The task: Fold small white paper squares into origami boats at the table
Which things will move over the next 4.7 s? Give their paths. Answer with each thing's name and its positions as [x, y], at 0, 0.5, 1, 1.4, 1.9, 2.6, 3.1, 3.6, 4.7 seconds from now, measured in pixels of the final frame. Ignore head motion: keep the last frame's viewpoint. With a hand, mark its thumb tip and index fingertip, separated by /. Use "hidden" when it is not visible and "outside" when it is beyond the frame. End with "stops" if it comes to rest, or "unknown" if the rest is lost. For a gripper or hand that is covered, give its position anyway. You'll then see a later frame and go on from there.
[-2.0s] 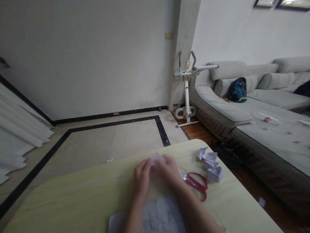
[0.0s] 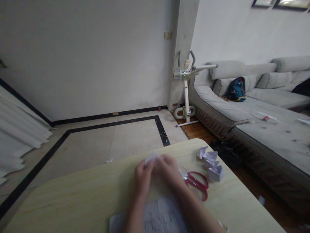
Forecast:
small folded white paper: [153, 158] [154, 159] [152, 161] [153, 163] [156, 165] [155, 157] [156, 156] [160, 156] [158, 161]
left hand: [154, 160]/[154, 162] [150, 158]/[155, 163] [156, 159]/[156, 162] [158, 163]/[158, 166] [158, 163]/[159, 167] [150, 158]/[150, 155] [152, 159]/[149, 153] [159, 163]/[159, 154] [155, 161]/[158, 160]
right hand: [158, 158]/[157, 165] [160, 156]/[159, 166] [159, 158]/[158, 164] [158, 158]/[157, 161] [161, 159]/[162, 164] [159, 159]/[159, 161] [161, 157]/[162, 160] [158, 158]/[160, 160] [159, 155]/[158, 160]

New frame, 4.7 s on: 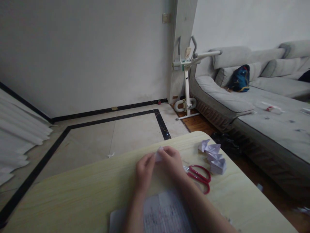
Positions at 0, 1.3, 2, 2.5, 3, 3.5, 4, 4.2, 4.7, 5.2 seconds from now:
small folded white paper: [158, 155] [160, 157] [160, 158] [160, 159] [160, 161] [160, 158] [160, 155] [159, 157] [159, 155] [150, 152]

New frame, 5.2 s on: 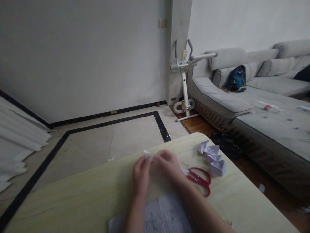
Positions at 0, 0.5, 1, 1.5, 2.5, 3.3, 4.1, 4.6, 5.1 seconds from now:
small folded white paper: [149, 155] [155, 159] [155, 158] [154, 158] [155, 157] [156, 156] [159, 154] stops
left hand: [151, 157]/[151, 157] [158, 160]/[158, 161] [154, 158]/[154, 159] [155, 159]/[155, 161] [154, 158]/[155, 159] [153, 158]/[155, 165] stops
right hand: [155, 157]/[157, 160] [156, 156]/[156, 159] [158, 154]/[160, 157] [160, 153]/[162, 160] [159, 153]/[160, 160] [162, 150]/[162, 161] [158, 153]/[158, 162] stops

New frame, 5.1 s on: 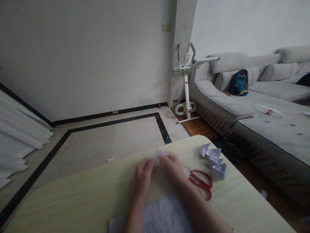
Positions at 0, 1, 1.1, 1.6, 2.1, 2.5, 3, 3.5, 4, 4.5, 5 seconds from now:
small folded white paper: [160, 155] [160, 156] [160, 156] [161, 156] [158, 157] [157, 158] [159, 156] [157, 158] stops
left hand: [155, 159]/[156, 165] [155, 160]/[156, 166] [155, 160]/[155, 167] [154, 160]/[156, 167] [159, 162]/[155, 153] stops

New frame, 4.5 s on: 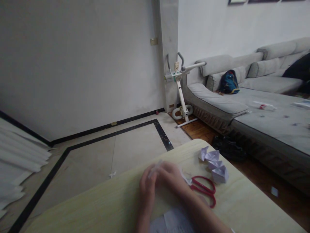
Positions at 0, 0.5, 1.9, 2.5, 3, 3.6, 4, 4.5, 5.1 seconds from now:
small folded white paper: [154, 169] [155, 169] [154, 168] [153, 168] [154, 167] [156, 166] [158, 165] [159, 167] [162, 169]
right hand: [157, 167]/[157, 172] [157, 167]/[156, 172] [157, 168]/[154, 172] [157, 169]/[155, 170] [156, 169]/[152, 169] [158, 168]/[154, 167] [159, 167]/[156, 166] [158, 169]/[157, 170] [159, 171]/[158, 169]

